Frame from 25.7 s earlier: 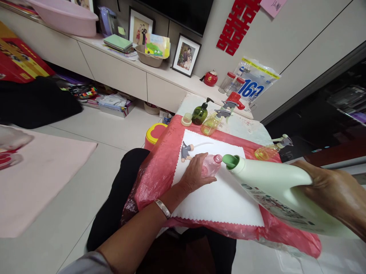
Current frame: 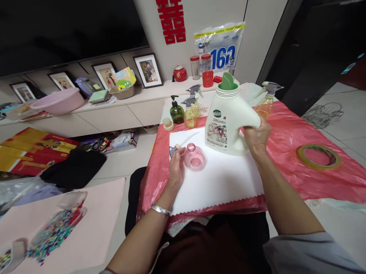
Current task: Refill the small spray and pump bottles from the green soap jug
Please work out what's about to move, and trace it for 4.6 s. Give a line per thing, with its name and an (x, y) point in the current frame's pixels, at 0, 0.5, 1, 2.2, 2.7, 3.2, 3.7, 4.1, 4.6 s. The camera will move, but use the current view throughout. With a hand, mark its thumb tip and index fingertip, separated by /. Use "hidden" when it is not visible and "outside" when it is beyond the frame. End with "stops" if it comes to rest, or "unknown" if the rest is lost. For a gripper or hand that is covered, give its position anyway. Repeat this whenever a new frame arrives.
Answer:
grey and pink spray head with tube: (173, 151) (177, 151) (175, 151) (156, 177) (182, 210) (254, 156) (221, 109) (190, 128) (189, 139)
left hand: (178, 152)/(184, 149) (178, 149)/(176, 146) (172, 159)/(179, 153) (130, 175)/(148, 173) (159, 201)/(176, 196) (187, 192)/(189, 177) (193, 155)/(191, 142) (194, 150)/(193, 144) (194, 150)/(193, 143)
right hand: (245, 124)/(247, 123) (245, 125)/(249, 124) (245, 124)/(249, 125) (234, 157)/(242, 140) (195, 214)/(184, 206) (259, 166)/(262, 147) (232, 113)/(223, 98) (196, 125)/(187, 122) (193, 135)/(187, 135)

